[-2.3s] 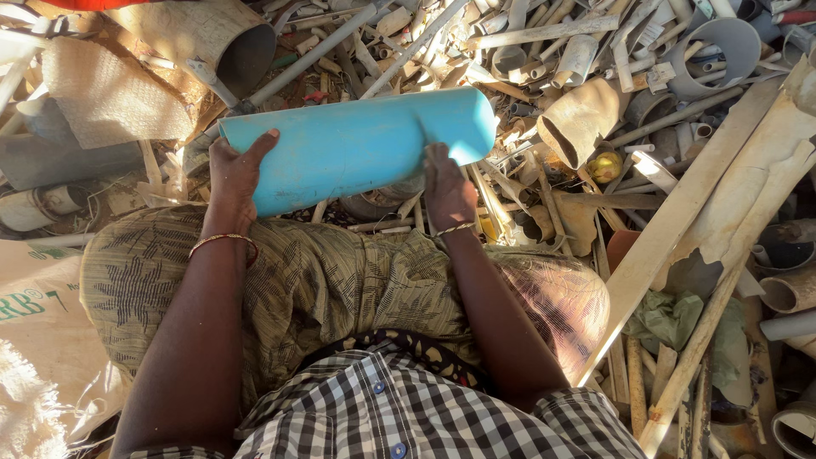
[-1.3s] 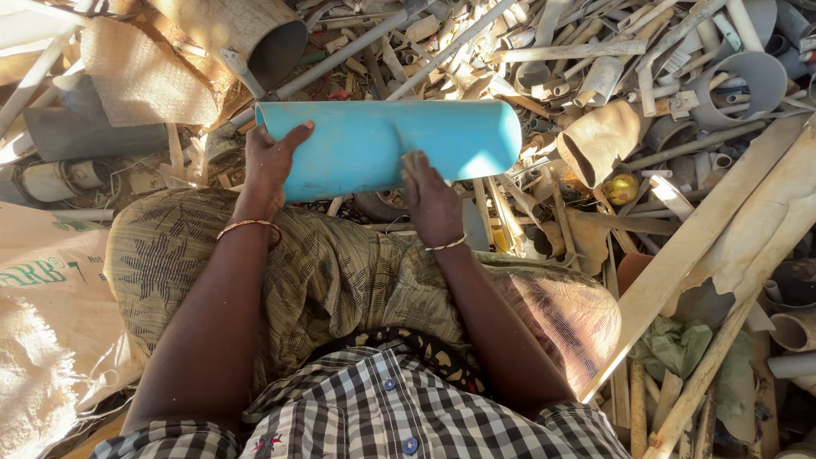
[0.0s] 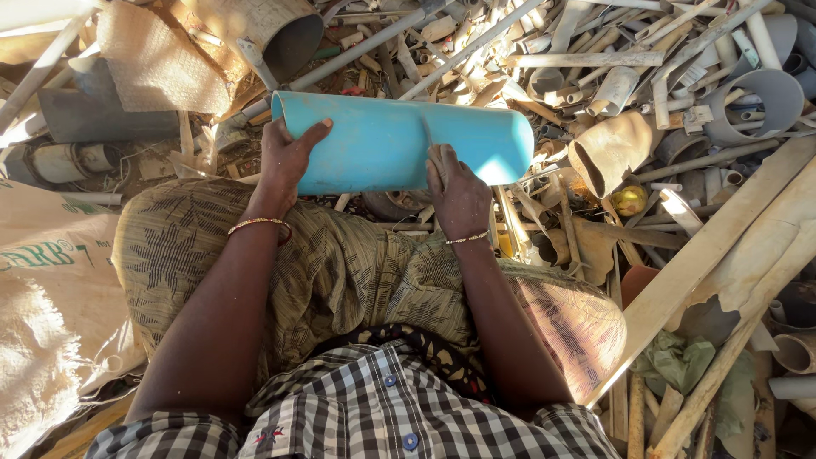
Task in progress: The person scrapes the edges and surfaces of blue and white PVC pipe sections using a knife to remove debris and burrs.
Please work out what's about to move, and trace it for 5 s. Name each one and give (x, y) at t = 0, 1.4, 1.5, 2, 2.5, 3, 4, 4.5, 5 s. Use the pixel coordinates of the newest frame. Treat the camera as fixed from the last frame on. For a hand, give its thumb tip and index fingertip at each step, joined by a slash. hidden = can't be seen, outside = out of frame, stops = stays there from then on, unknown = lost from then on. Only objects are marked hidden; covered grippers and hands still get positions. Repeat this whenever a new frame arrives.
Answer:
broken blue PVC pipe section: (402, 144) (407, 142) (410, 142) (404, 136) (406, 134) (408, 143) (401, 132) (414, 134) (417, 134)
small knife: (431, 150) (454, 145) (411, 159) (361, 171) (383, 159) (384, 160) (340, 155) (367, 139) (391, 128)
left hand: (328, 125)/(322, 126) (338, 126)/(328, 116) (347, 139)/(341, 121) (317, 110)/(324, 132) (309, 104)/(314, 145) (325, 107)/(327, 152) (318, 103)/(314, 147) (339, 100)/(339, 148) (344, 99)/(343, 146)
right hand: (430, 163)/(444, 145) (444, 161)/(455, 154) (419, 171)/(432, 159) (363, 190)/(373, 178) (378, 175)/(397, 155) (373, 186)/(391, 167) (345, 172)/(362, 152) (359, 158)/(378, 134) (376, 148)/(402, 139)

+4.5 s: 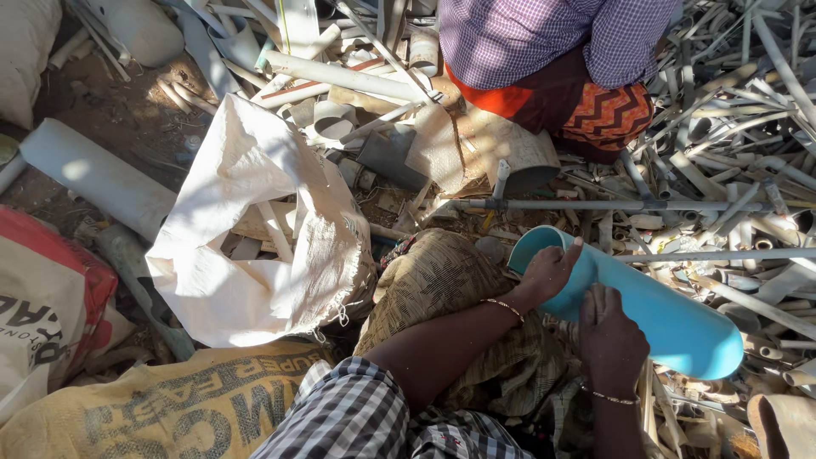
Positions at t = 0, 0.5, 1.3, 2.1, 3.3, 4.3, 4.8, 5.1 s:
broken blue PVC pipe section: (627, 303) (628, 304) (620, 292) (612, 286) (608, 283) (611, 283) (621, 285) (618, 289)
small knife: (595, 286) (617, 289) (565, 293) (649, 324) (654, 341) (658, 340) (616, 314) (687, 342)
left hand: (580, 243)/(551, 273) (583, 244)/(554, 273) (566, 231)/(540, 256) (566, 246)/(551, 246) (563, 244)/(549, 238) (564, 244)/(550, 239) (573, 247)/(563, 240) (572, 248)/(562, 242)
right hand: (582, 295)/(604, 287) (596, 296)/(619, 302) (563, 310)/(588, 298) (645, 337)/(661, 335) (645, 351)/(662, 347) (644, 346)/(660, 347) (614, 331)/(624, 330) (677, 342)/(688, 349)

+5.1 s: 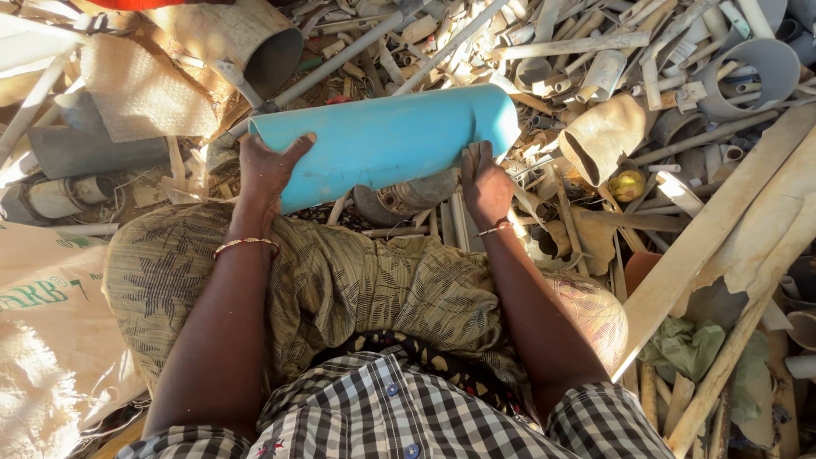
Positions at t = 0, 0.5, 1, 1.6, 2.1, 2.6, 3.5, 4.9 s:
broken blue PVC pipe section: (384, 143) (384, 149) (383, 146) (383, 146) (385, 133) (401, 151) (412, 174) (413, 172)
small knife: (473, 144) (381, 171) (406, 144) (531, 137) (539, 115) (551, 117) (358, 185) (357, 202)
left hand: (311, 136)/(304, 135) (310, 136)/(303, 139) (302, 134)/(304, 142) (295, 126)/(297, 139) (295, 120)/(291, 118) (307, 116)/(301, 122) (306, 137)/(318, 150) (312, 137)/(320, 160)
right hand: (465, 150)/(479, 148) (381, 193)/(397, 179) (408, 157)/(420, 160) (532, 138)/(537, 147) (533, 123)/(523, 131) (542, 128)/(537, 134) (359, 206)/(364, 203) (361, 228)/(367, 229)

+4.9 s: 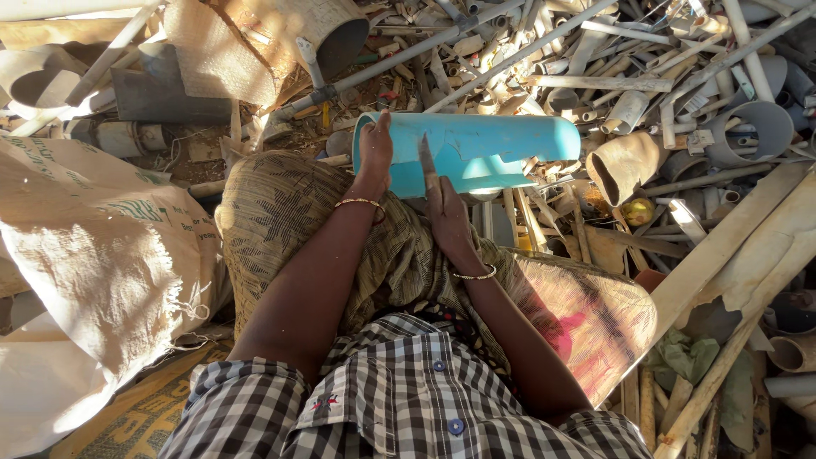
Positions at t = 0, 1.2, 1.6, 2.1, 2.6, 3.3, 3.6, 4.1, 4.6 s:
broken blue PVC pipe section: (467, 153) (466, 146) (467, 144) (466, 144) (466, 145) (463, 142) (459, 138) stops
small knife: (428, 166) (535, 154) (530, 152) (537, 154) (537, 154) (519, 156) (522, 151) (546, 153) (547, 158)
left hand: (385, 111)/(387, 133) (401, 115)/(393, 122) (401, 112)/(393, 118) (400, 112)/(391, 122) (401, 112)/(389, 123) (397, 109)/(387, 117) (391, 109)/(381, 116) (392, 107)/(376, 112) (393, 109)/(385, 115)
right hand: (430, 187)/(431, 192) (530, 162)/(540, 163) (528, 163)/(538, 164) (535, 162)/(547, 164) (532, 168)/(543, 167) (514, 165)/(522, 160) (515, 165)/(523, 163) (542, 163)/(549, 163) (543, 173)/(551, 170)

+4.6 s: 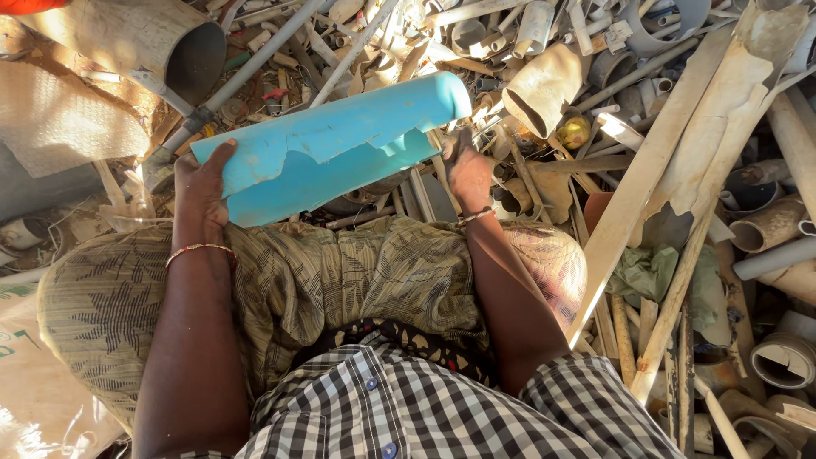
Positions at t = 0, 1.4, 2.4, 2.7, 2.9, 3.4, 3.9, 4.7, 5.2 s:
small knife: (453, 126) (477, 128) (411, 146) (408, 143) (419, 142) (404, 146) (391, 151) (374, 150) (365, 154)
right hand: (452, 146)/(462, 138) (460, 139)/(471, 139) (397, 166)/(403, 161) (407, 160)/(418, 159) (413, 152)/(430, 144) (410, 164)/(408, 146) (389, 166)/(402, 165) (379, 166)/(383, 156) (362, 172)/(378, 172)

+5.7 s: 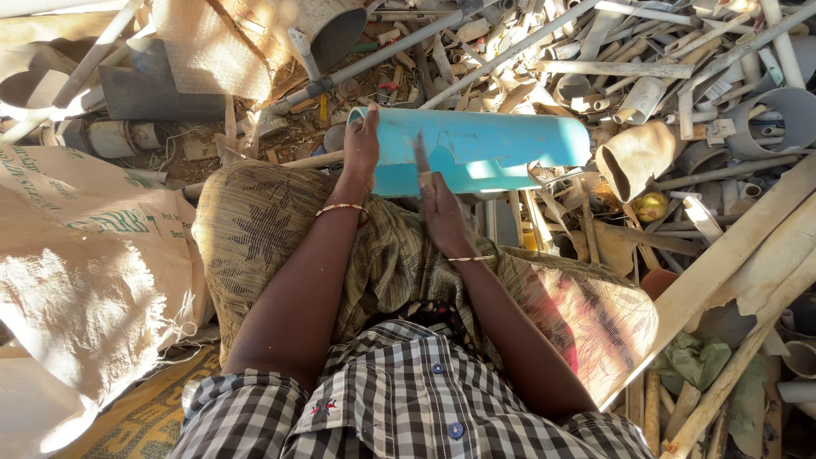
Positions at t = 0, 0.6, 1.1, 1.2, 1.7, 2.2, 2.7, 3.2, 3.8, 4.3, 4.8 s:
small knife: (422, 163) (407, 159) (447, 147) (455, 148) (436, 136) (441, 123) (451, 128) (417, 121) (406, 117) (417, 115) (413, 113)
left hand: (372, 110)/(377, 125) (372, 109)/(369, 138) (383, 109)/(369, 138) (397, 114)/(381, 134) (388, 108)/(375, 142) stops
right hand: (423, 183)/(423, 186) (411, 181)/(413, 188) (449, 164)/(450, 175) (457, 162)/(462, 170) (448, 145)/(462, 171) (444, 129)/(466, 161) (454, 134)/(474, 161) (431, 129)/(452, 154) (422, 123)/(441, 142) (428, 119)/(453, 144) (425, 119)/(449, 141)

